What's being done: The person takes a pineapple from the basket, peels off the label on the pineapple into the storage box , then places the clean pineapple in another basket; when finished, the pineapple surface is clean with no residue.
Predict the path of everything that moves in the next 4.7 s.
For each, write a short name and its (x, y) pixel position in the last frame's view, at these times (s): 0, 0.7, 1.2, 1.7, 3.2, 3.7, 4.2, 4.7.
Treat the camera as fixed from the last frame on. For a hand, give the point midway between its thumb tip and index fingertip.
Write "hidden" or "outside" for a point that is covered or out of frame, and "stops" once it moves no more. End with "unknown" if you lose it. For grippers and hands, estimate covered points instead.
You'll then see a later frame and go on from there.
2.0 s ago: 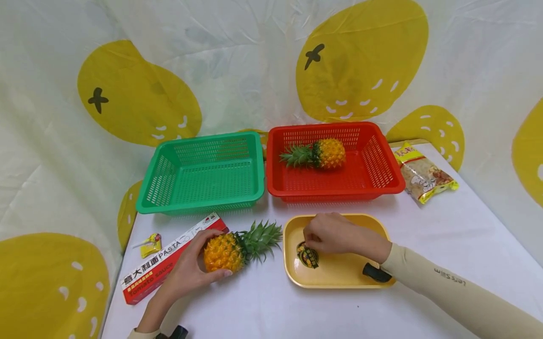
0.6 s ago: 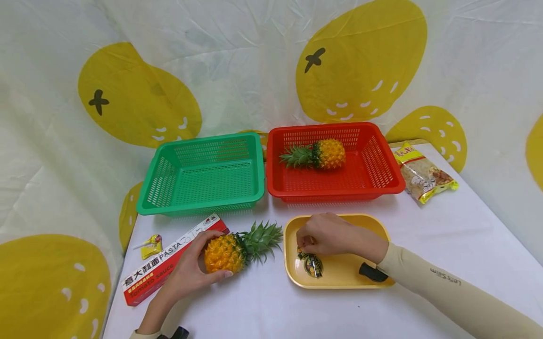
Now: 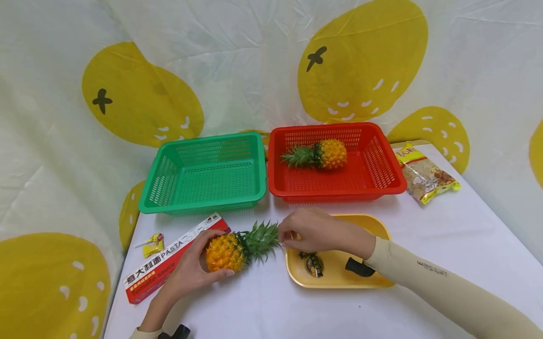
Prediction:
left hand: (233, 254) (232, 254) (232, 253) (232, 254) (162, 204) (155, 200) (154, 196) (156, 195)
right hand: (290, 246) (250, 243) (244, 246) (242, 250) stops

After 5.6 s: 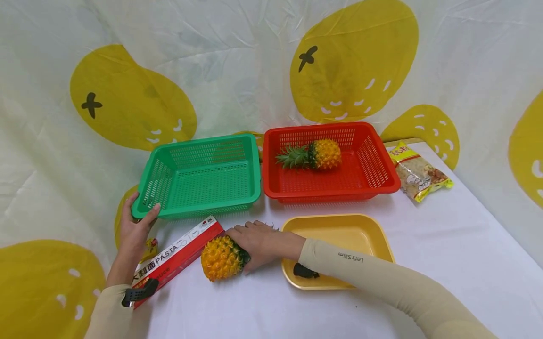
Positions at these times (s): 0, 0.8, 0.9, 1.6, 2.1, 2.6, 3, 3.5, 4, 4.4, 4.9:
small pineapple with green crown: (232, 254) (232, 256) (231, 257) (220, 262) (216, 261) (216, 255) (220, 245) (227, 230) (245, 203) (265, 178) (286, 165)
right hand: (238, 255) (236, 256) (235, 256) (225, 261) (222, 259) (222, 252) (225, 243) (233, 228) (251, 203) (272, 181) (292, 169)

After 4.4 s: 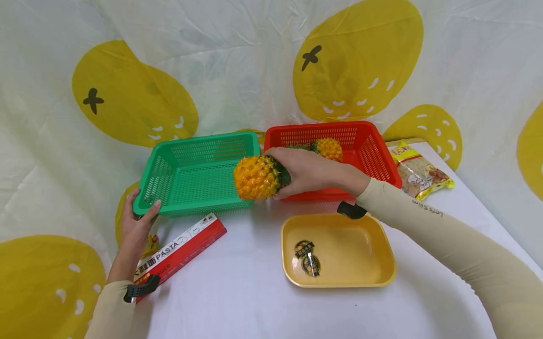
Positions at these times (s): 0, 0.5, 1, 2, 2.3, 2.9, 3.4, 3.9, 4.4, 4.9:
small pineapple with green crown: (266, 176) (287, 164) (297, 159) (297, 168) (297, 172) (298, 176) stops
right hand: (273, 180) (294, 167) (303, 163) (304, 168) (304, 172) (306, 176) stops

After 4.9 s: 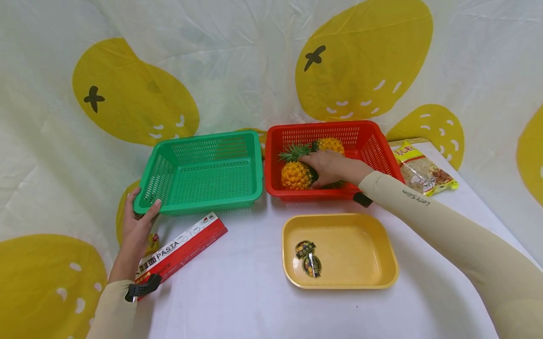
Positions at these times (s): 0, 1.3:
right hand: (310, 174) (320, 160)

